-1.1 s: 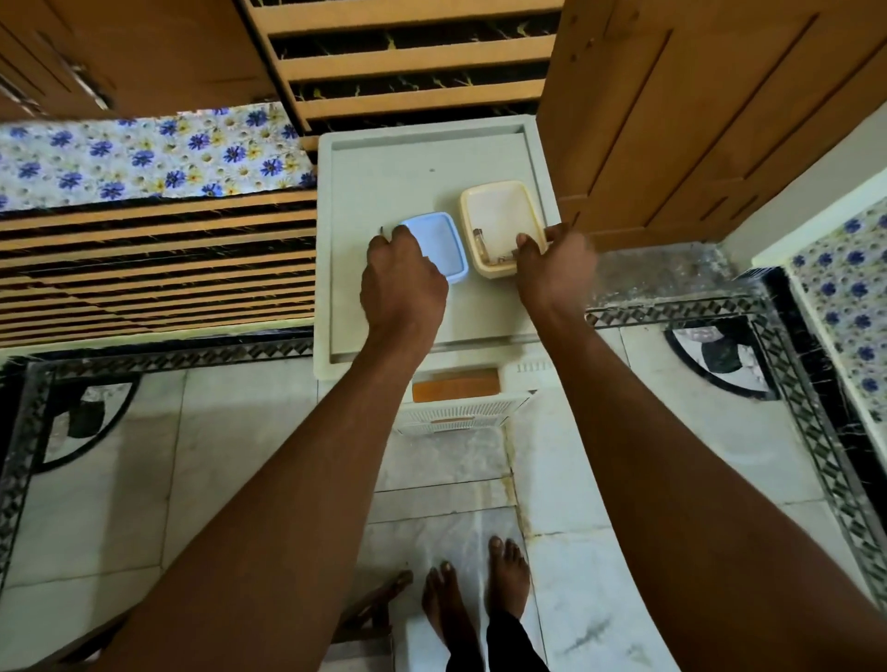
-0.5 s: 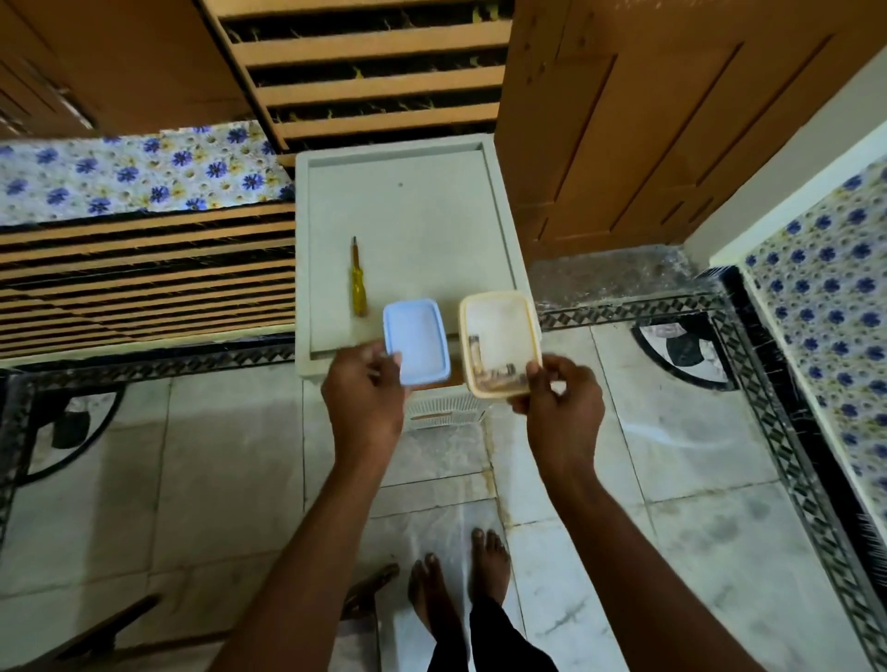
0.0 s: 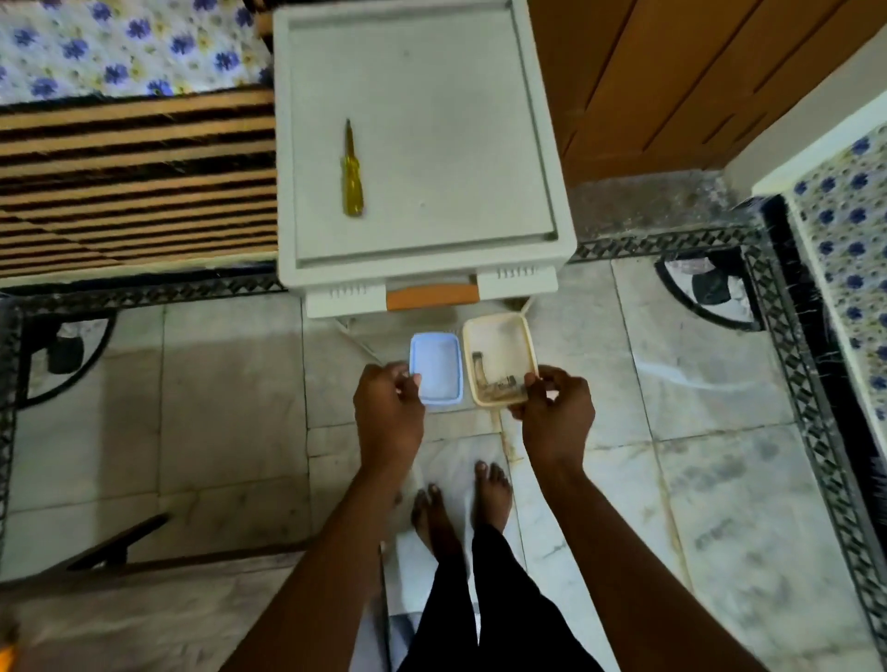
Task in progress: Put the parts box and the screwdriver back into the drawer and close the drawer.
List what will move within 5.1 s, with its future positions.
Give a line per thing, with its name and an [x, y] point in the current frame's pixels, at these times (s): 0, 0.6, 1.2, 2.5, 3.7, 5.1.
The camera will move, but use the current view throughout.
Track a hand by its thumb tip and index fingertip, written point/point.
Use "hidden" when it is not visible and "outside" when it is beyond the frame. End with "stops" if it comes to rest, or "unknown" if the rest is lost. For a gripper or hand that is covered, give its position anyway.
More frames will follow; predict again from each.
small blue plastic box: [437, 367] [419, 298] [418, 310] [418, 310] [418, 310] hidden
cream plastic parts box: [499, 359] [473, 306] [459, 316] [459, 316] [459, 316] hidden
yellow-handled screwdriver: [351, 175] [351, 175] [351, 175] [376, 315] hidden hidden
left hand: [411, 375]/[409, 367] [405, 300]/[400, 296] [407, 321]/[406, 318] [378, 331]/[375, 333] [342, 295]/[327, 290] [394, 324]/[365, 330]
right hand: [529, 371]/[530, 371] [485, 303]/[506, 307] [498, 320]/[500, 319] [463, 258]/[470, 236] [521, 274]/[561, 260] [497, 307]/[500, 325]

